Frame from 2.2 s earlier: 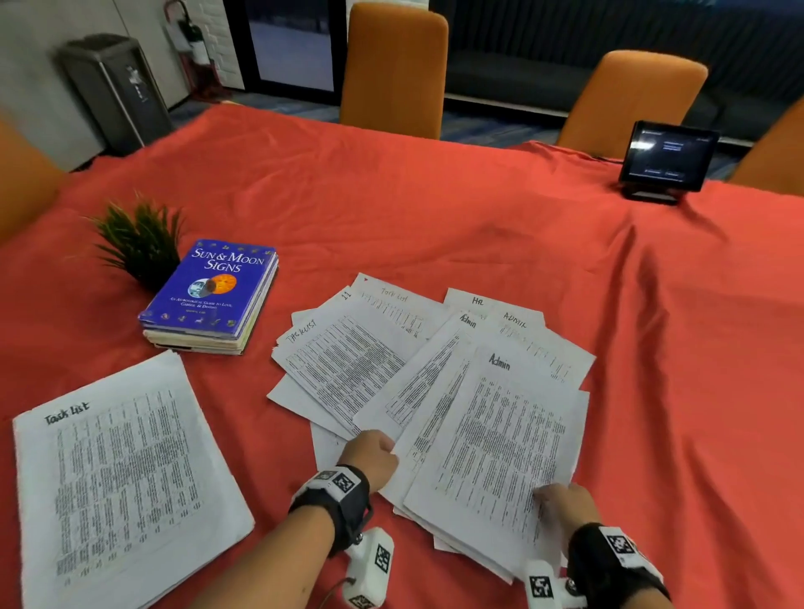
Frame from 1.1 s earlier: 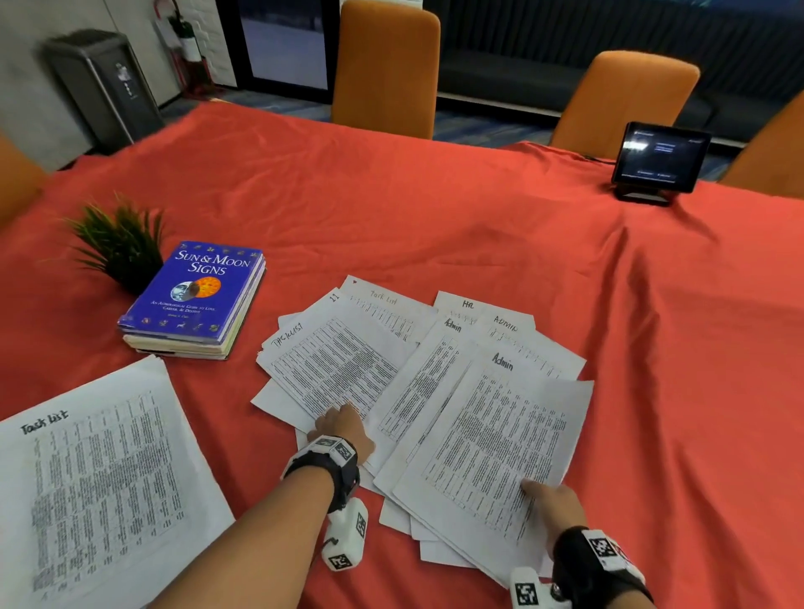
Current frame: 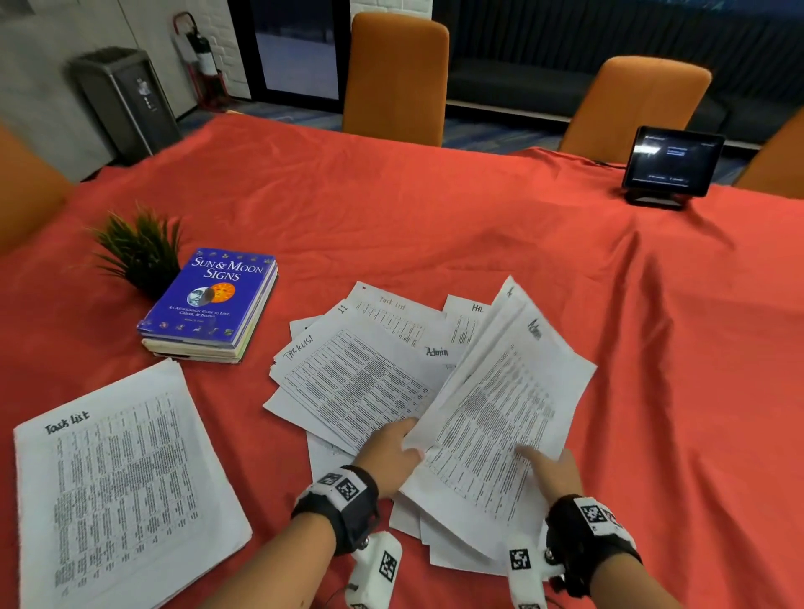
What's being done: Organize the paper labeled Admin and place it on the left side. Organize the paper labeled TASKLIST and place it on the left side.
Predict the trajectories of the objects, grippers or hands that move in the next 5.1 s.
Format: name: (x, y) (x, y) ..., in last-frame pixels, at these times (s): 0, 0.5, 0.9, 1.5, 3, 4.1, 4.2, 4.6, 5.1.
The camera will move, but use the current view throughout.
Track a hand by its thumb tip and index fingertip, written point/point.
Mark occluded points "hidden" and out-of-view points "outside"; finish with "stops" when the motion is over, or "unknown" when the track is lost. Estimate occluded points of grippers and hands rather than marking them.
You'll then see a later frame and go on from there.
papers labeled Admin: (496, 421) (484, 326) (450, 378) (458, 379) (127, 495) (118, 494) stops
papers labeled TASKLIST: (358, 380) (358, 380) (358, 380) (358, 380) (358, 380) (358, 380) (358, 380) (336, 394) (327, 423)
left hand: (423, 449)/(433, 430) (385, 403)/(386, 377) (378, 372)/(377, 345) (383, 367)/(386, 354) (33, 526)/(21, 536) (314, 423)/(313, 429) (317, 416)/(313, 430) (323, 397)/(321, 394) (305, 434)/(310, 422)
right hand: (514, 446)/(529, 437) (530, 359)/(528, 347) (515, 377)/(518, 365) (517, 390)/(509, 372) (471, 456)/(468, 449) (481, 476)/(480, 474) (480, 477)/(480, 475) (479, 478)/(480, 474) (457, 433)/(461, 433)

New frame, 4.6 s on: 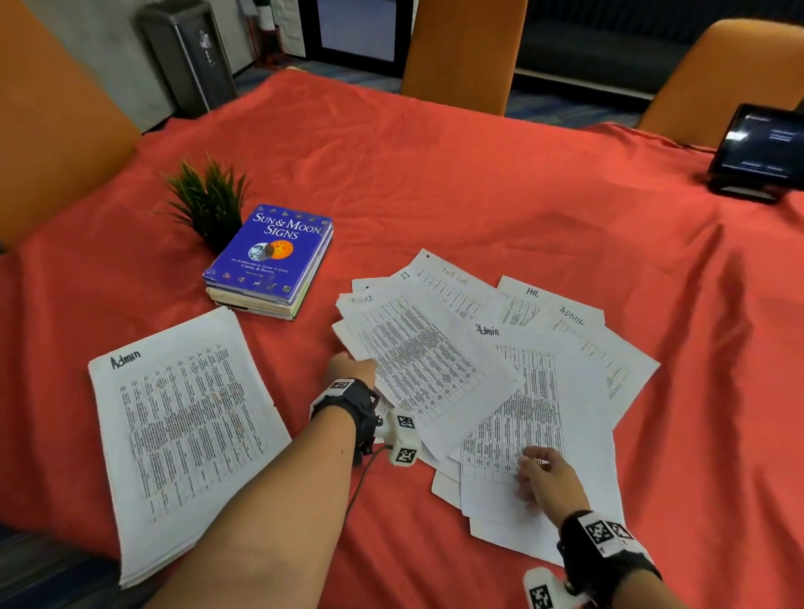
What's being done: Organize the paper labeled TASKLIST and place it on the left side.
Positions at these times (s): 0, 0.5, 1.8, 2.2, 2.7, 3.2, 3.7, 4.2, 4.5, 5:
papers labeled TASKLIST: (418, 358) (409, 386) (404, 434) (396, 432) (407, 429) (399, 408) (444, 413) (455, 426) (459, 429) (476, 332)
sheet labeled Admin: (528, 412) (528, 412) (528, 412) (529, 409) (532, 427) (533, 421) (545, 409) hidden hidden hidden
left hand: (373, 362)/(370, 359) (355, 395)/(361, 384) (309, 508)/(326, 486) (340, 444)/(334, 446) (354, 449)/(355, 437) (347, 442)/(352, 428) (390, 441)/(396, 423) (395, 444)/(399, 430) (402, 450)/(408, 439) (408, 335)/(387, 328)
right hand: (523, 460)/(523, 457) (506, 414)/(509, 414) (466, 473)/(469, 490) (494, 439)/(508, 444) (555, 478)/(603, 469) (559, 461)/(585, 481) (550, 469)/(541, 461) (538, 478)/(527, 471) (506, 438)/(509, 440) (521, 371)/(521, 356)

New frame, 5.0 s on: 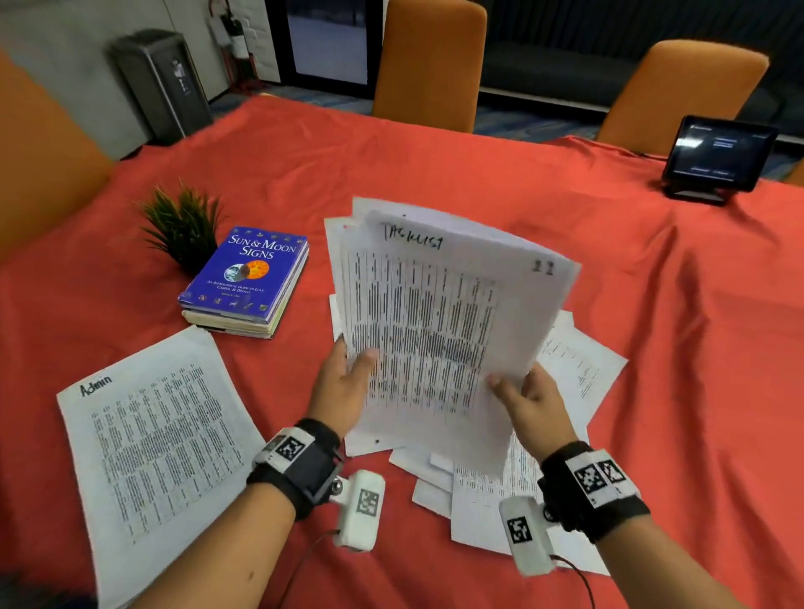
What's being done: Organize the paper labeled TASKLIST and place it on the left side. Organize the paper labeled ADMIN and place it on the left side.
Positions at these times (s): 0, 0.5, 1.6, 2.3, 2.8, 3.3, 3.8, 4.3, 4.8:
papers labeled TASKLIST: (437, 337) (435, 349) (436, 344) (161, 441) (168, 446) (153, 450) stops
sheet labeled IT Logs: (370, 321) (370, 321) (370, 321) (370, 321) (370, 321) (370, 321) (370, 321) (394, 371) (377, 419)
sheet labeled Task list: (496, 490) (496, 490) (496, 490) (496, 490) (496, 490) (496, 490) (496, 490) (525, 452) (499, 413)
left hand: (380, 345)/(361, 340) (368, 340)/(369, 321) (357, 361)/(362, 359) (93, 489)/(107, 481) (92, 498)/(86, 499) (294, 457)/(288, 463) (334, 426)/(330, 428) (348, 425)/(345, 431) (304, 489)/(312, 462)
right hand: (490, 374)/(489, 359) (501, 350)/(504, 330) (510, 340)/(501, 345) (447, 421)/(442, 427) (441, 427)/(438, 434) (460, 441)/(457, 447) (539, 455)/(557, 450) (579, 487)/(584, 486) (541, 452)/(536, 449)

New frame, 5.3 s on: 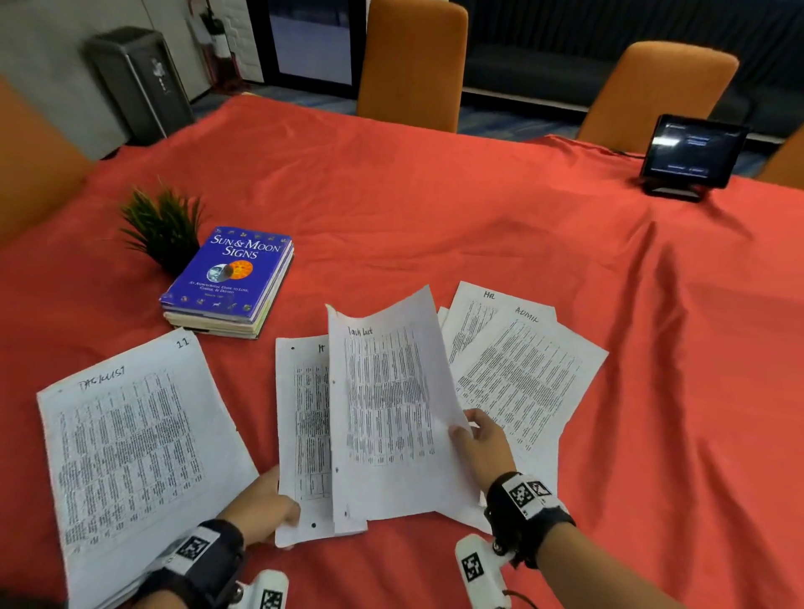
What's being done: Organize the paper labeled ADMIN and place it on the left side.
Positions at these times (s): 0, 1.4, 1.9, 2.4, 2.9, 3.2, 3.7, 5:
sheet labeled Task list: (392, 408) (359, 428) (358, 427) (354, 428) (309, 426) hidden hidden hidden
papers labeled ADMIN in black: (521, 377) (516, 379) (516, 368) (521, 336) (395, 413) (367, 416) (371, 329) (364, 347)
left hand: (288, 520)/(310, 480) (317, 471)/(316, 460) (309, 467)/(312, 460) (297, 465)/(306, 454) (306, 428)/(314, 441) (327, 448)/(329, 440) (315, 377)/(312, 370) (296, 360)/(283, 328)
right hand: (455, 426)/(453, 427) (517, 431)/(569, 432) (571, 401)/(570, 393) (564, 368)/(560, 362) (454, 414)/(444, 408) (423, 412)/(426, 404) (433, 339)/(424, 313) (433, 367)/(422, 345)

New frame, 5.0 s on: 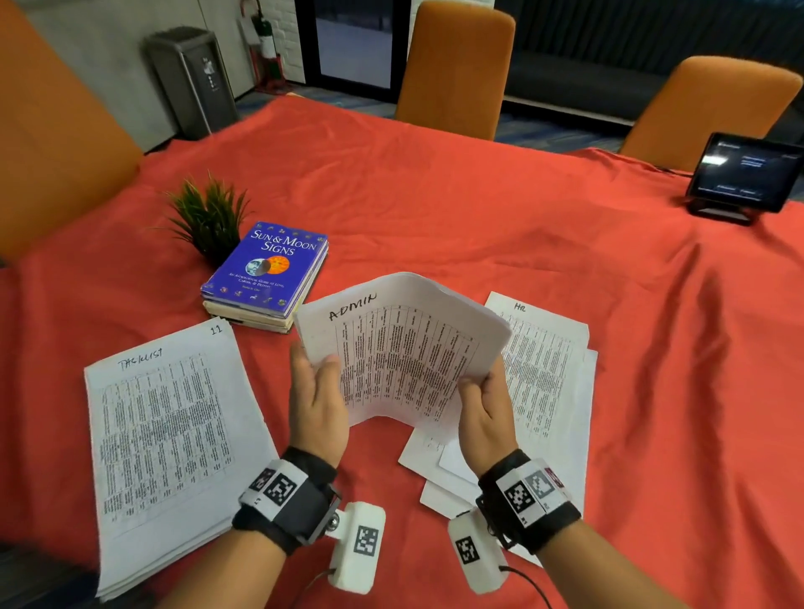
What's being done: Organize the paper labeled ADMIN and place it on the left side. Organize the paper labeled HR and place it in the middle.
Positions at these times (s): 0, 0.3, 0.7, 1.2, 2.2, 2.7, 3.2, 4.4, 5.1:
papers labeled ADMIN in black: (400, 352) (399, 348) (244, 402) (190, 436) (181, 432) stops
papers labeled HR: (538, 370) (538, 370) (538, 370) (538, 370) (514, 373) (503, 368) (509, 369) (544, 417) (537, 398)
left hand: (332, 358)/(322, 326) (333, 371)/(335, 349) (164, 401)/(172, 390) (96, 452)/(107, 445) (423, 448)/(423, 427) (423, 445)/(412, 414) (439, 402)/(442, 411) (455, 440)/(454, 438) (487, 442)/(497, 432)
right hand: (466, 377)/(457, 354) (460, 371)/(451, 354) (444, 384)/(440, 368) (458, 421)/(448, 405) (539, 453)/(546, 465) (508, 432)/(548, 445) (520, 432)/(542, 443) (599, 482)/(601, 482) (580, 458)/(580, 460)

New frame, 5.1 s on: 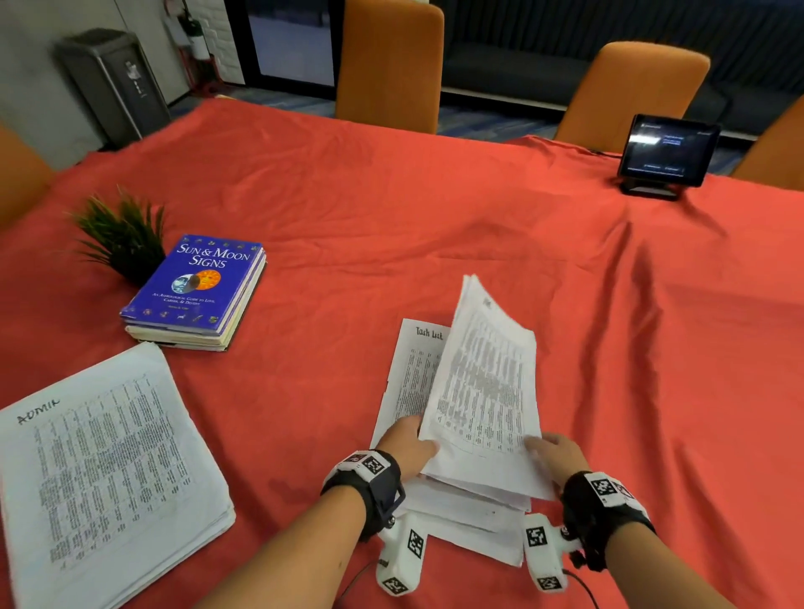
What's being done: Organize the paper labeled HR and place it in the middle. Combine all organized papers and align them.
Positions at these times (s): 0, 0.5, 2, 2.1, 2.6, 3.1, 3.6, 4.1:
papers labeled HR: (484, 389) (503, 406) (355, 350) (355, 350) (320, 438) (319, 449) (294, 412) hidden
sheet labeled ADMIN in red: hidden hidden (487, 422) (487, 422) (460, 435) (520, 365) (370, 436) (353, 377)
left hand: (435, 441)/(446, 429) (386, 424)/(377, 409) (301, 381)/(298, 355) (304, 384)/(298, 361) (258, 434)/(269, 424) (256, 448)/(268, 437) (299, 427)/(296, 432) (291, 400)/(297, 386)
right hand: (529, 443)/(530, 445) (545, 448)/(543, 444) (425, 381)/(419, 362) (418, 390)/(413, 374) (482, 456)/(539, 461) (555, 396)/(550, 392) (425, 439)/(414, 425) (418, 372)/(415, 357)

